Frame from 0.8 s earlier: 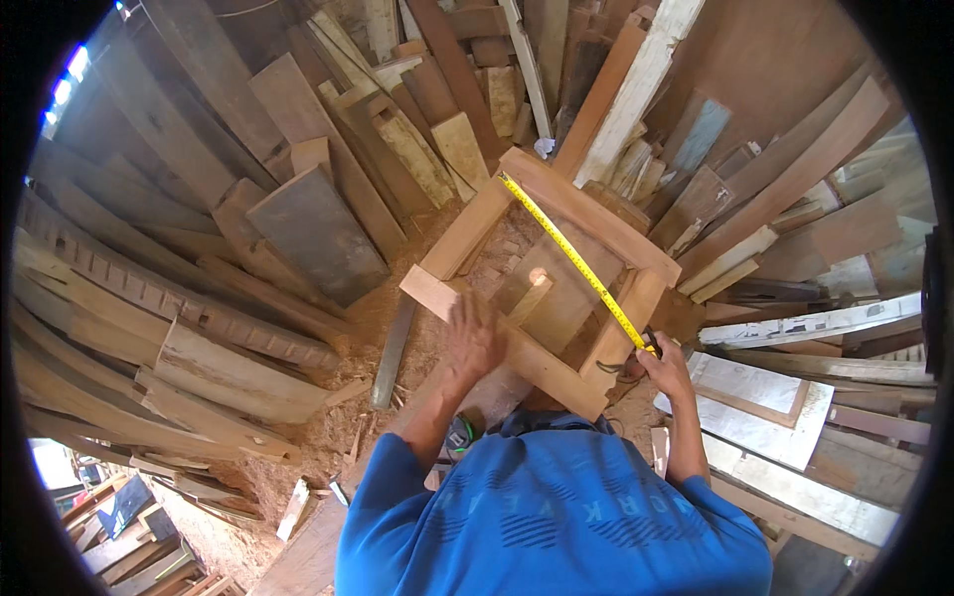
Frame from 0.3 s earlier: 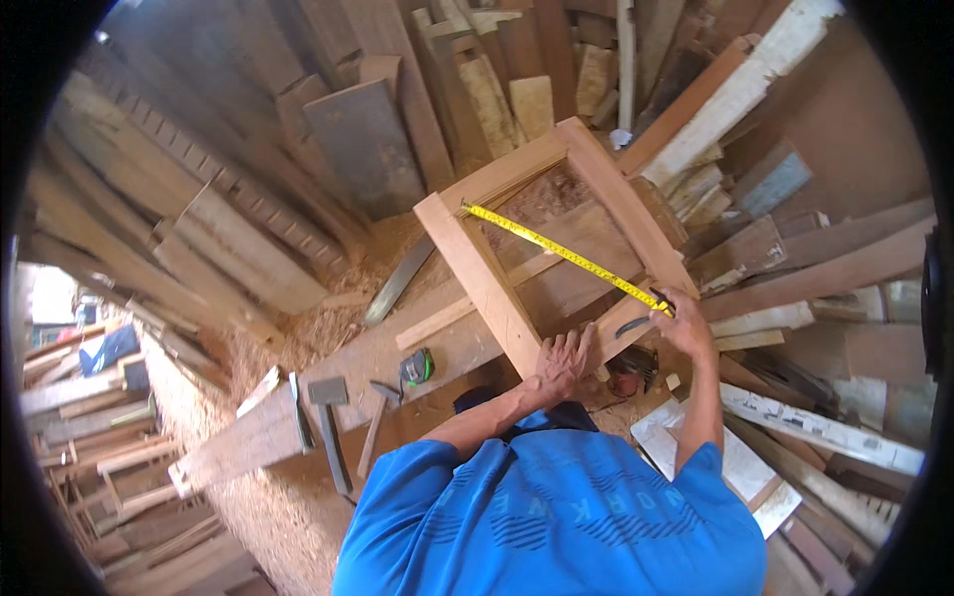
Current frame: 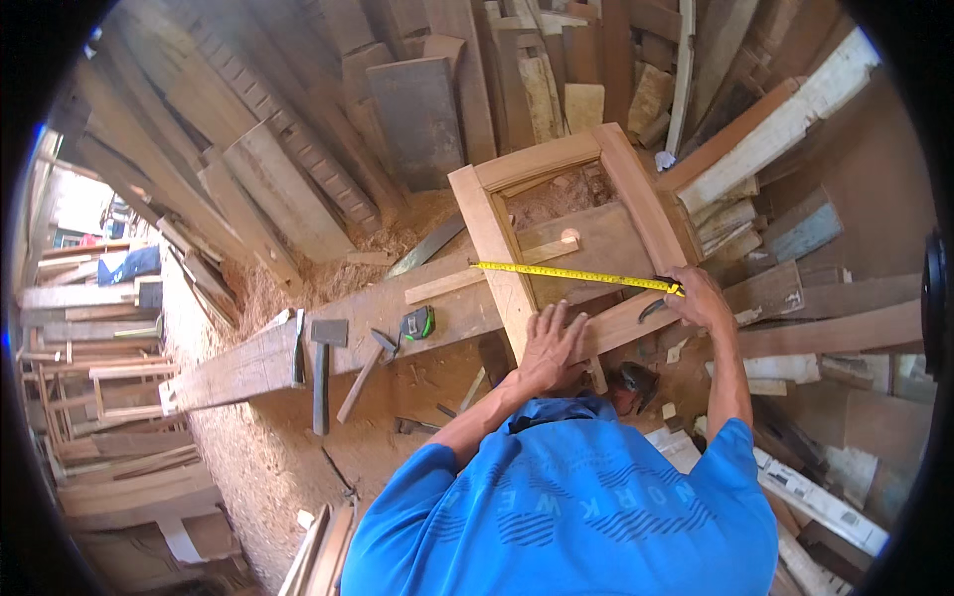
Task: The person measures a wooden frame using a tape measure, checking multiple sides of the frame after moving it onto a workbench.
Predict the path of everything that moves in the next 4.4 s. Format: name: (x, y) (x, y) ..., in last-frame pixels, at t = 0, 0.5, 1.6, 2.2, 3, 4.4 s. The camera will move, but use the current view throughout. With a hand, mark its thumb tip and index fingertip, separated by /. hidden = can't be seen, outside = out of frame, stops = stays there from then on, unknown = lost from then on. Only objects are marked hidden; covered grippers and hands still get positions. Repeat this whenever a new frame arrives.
yellow tape measure: (584, 276) (583, 280) (605, 261) (604, 260) (603, 260) (595, 299)
left hand: (576, 359)/(582, 312) (479, 303)/(468, 298) (485, 297)/(484, 305) (485, 297)/(486, 307) (488, 296)/(488, 306) (480, 302)/(480, 308)
right hand: (672, 301)/(671, 280) (677, 280)/(669, 260) (695, 254)/(690, 225) (694, 253)/(688, 226) (694, 252)/(688, 228) (666, 307)/(656, 291)

